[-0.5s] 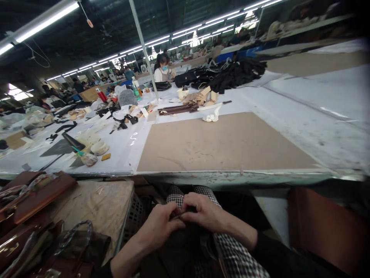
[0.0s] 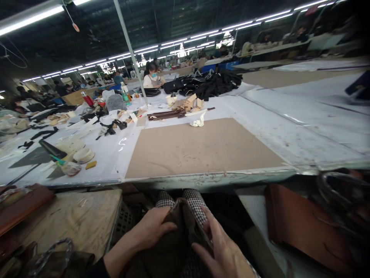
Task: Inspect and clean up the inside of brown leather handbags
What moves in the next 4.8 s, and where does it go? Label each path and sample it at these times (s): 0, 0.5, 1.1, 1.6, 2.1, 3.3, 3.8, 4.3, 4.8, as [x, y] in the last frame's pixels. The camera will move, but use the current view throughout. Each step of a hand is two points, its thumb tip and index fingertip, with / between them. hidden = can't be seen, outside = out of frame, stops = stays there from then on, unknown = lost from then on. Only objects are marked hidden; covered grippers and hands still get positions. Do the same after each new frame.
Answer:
brown leather handbag with olive lining: [179, 241] [187, 255] [196, 246] [195, 243] [195, 243] [200, 247] [187, 216] [181, 235] [202, 250]
left hand: [175, 225]/[175, 224] [156, 243]/[166, 234] [186, 230]/[181, 226] [185, 216]/[175, 218] [185, 213]/[174, 215] [184, 213]/[173, 215] [185, 220]/[173, 216] [180, 223]/[175, 223] [177, 216]/[168, 222]
right hand: [200, 244]/[200, 208] [225, 256]/[209, 220] [225, 238]/[225, 242] [220, 234]/[222, 240] [218, 230]/[221, 236] [217, 230]/[214, 238] unknown

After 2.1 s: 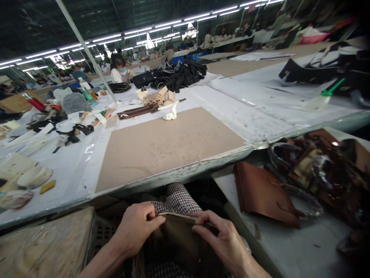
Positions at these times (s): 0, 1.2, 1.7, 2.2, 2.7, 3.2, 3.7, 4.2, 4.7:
brown leather handbag with olive lining: [173, 247] [178, 252] [165, 219] [158, 244] [180, 255] [181, 258] [175, 251] [177, 250] [178, 254]
left hand: [162, 217]/[150, 224] [161, 217]/[148, 225] [164, 224]/[150, 224] [157, 231]/[151, 233] [154, 224]/[143, 235] [158, 226]/[162, 229] [143, 245]/[149, 240] [149, 224]/[154, 234] [149, 229]/[150, 239]
right hand: [195, 225]/[198, 230] [193, 227]/[191, 235] unknown

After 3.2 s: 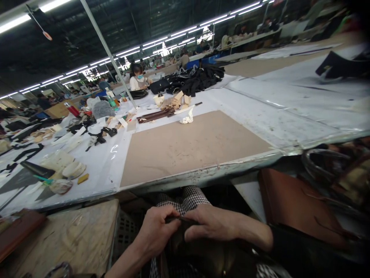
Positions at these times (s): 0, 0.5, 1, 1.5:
brown leather handbag with olive lining: [202, 253] [197, 246] [198, 246] [200, 249]
left hand: [179, 221]/[183, 224] [166, 235]/[171, 232] [171, 218]/[175, 228] [171, 222]/[172, 232]
right hand: [187, 234]/[186, 233] [190, 223]/[186, 224] [179, 220]/[184, 225] [189, 223]/[181, 228]

